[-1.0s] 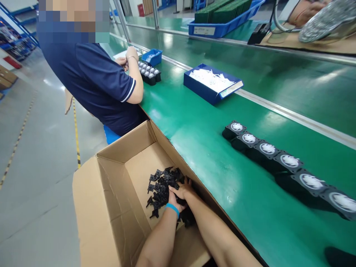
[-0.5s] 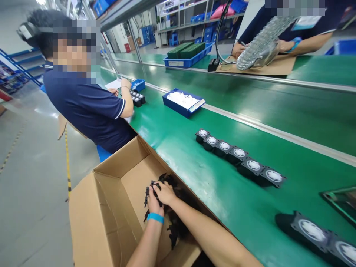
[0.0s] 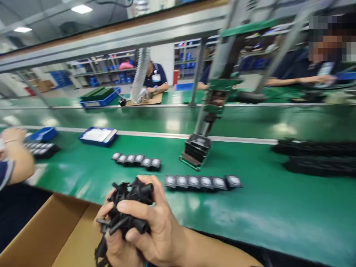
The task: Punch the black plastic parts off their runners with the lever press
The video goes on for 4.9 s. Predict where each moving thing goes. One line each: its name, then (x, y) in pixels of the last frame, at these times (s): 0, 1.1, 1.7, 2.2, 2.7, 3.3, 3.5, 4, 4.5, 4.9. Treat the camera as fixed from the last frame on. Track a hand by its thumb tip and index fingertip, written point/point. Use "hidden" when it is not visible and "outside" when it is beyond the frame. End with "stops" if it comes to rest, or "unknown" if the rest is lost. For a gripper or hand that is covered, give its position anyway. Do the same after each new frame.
bunch of black plastic parts: (127, 211) (231, 151) (226, 149) stops
black plastic cover with spout: hidden hidden (266, 194) (272, 189) (235, 182) (235, 183) stops
left hand: (108, 222)/(111, 203) (245, 139)/(227, 136) (236, 186)/(234, 175) (229, 190)/(235, 165) (229, 185)/(232, 157) (222, 183)/(234, 164) (225, 187)/(232, 179) (226, 184)/(236, 180) (228, 183)/(238, 179) (229, 186)/(236, 178)
right hand: (126, 244)/(117, 208) (248, 144)/(240, 142) (269, 196)/(266, 183) (277, 189)/(275, 183) (239, 180)/(242, 180) (238, 180)/(241, 179) (233, 184)/(240, 182) (238, 183)/(241, 182) (234, 183)/(240, 183) (244, 175)/(245, 174)

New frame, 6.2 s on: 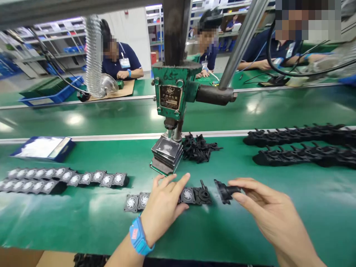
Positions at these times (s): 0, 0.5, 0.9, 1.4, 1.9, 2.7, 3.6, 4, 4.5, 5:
black plastic cover with spout: (224, 191) (184, 195) (184, 197) (185, 198) (188, 194) (185, 195) (189, 196) stops
black plastic cover with spout: hidden hidden hidden hidden hidden hidden (214, 187) (169, 196) stops
left hand: (186, 207)/(189, 179) (181, 201)/(186, 169) (184, 203)/(188, 183) (187, 202)/(188, 188) (184, 202)/(188, 177) (189, 205)/(188, 191) (169, 204)/(174, 175) (168, 203)/(170, 169) stops
right hand: (229, 191)/(227, 185) (195, 192)/(189, 181) (195, 193)/(185, 193) (195, 195)/(188, 193) (198, 191)/(190, 188) (196, 192)/(187, 192) (220, 194)/(218, 183) (178, 194)/(173, 195) (174, 195)/(167, 196) (176, 195)/(168, 197)

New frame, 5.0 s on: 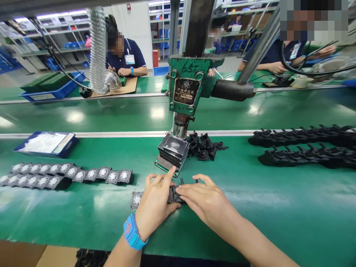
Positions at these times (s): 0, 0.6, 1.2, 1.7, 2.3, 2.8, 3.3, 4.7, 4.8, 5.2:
black plastic cover with spout: (175, 194) (182, 193) stops
black plastic cover with spout: hidden hidden (222, 162) (189, 197) (167, 193) stops
black plastic cover with spout: hidden hidden hidden hidden hidden (215, 148) (227, 169) (150, 193) stops
left hand: (175, 202)/(178, 167) (181, 200)/(182, 187) (162, 220)/(153, 178) (167, 212)/(160, 175) (166, 204)/(167, 181) (165, 211)/(160, 176) (154, 207)/(153, 179) (154, 205)/(154, 186) (154, 202)/(155, 187) (152, 205)/(151, 178)
right hand: (186, 193)/(178, 196) (206, 170)/(201, 168) (226, 165)/(224, 158) (194, 201)/(193, 194) (163, 191)/(163, 191) (210, 156)/(211, 152) (228, 171)/(231, 165) (152, 190)/(150, 190) (195, 159)/(193, 156) (217, 138)/(221, 142)

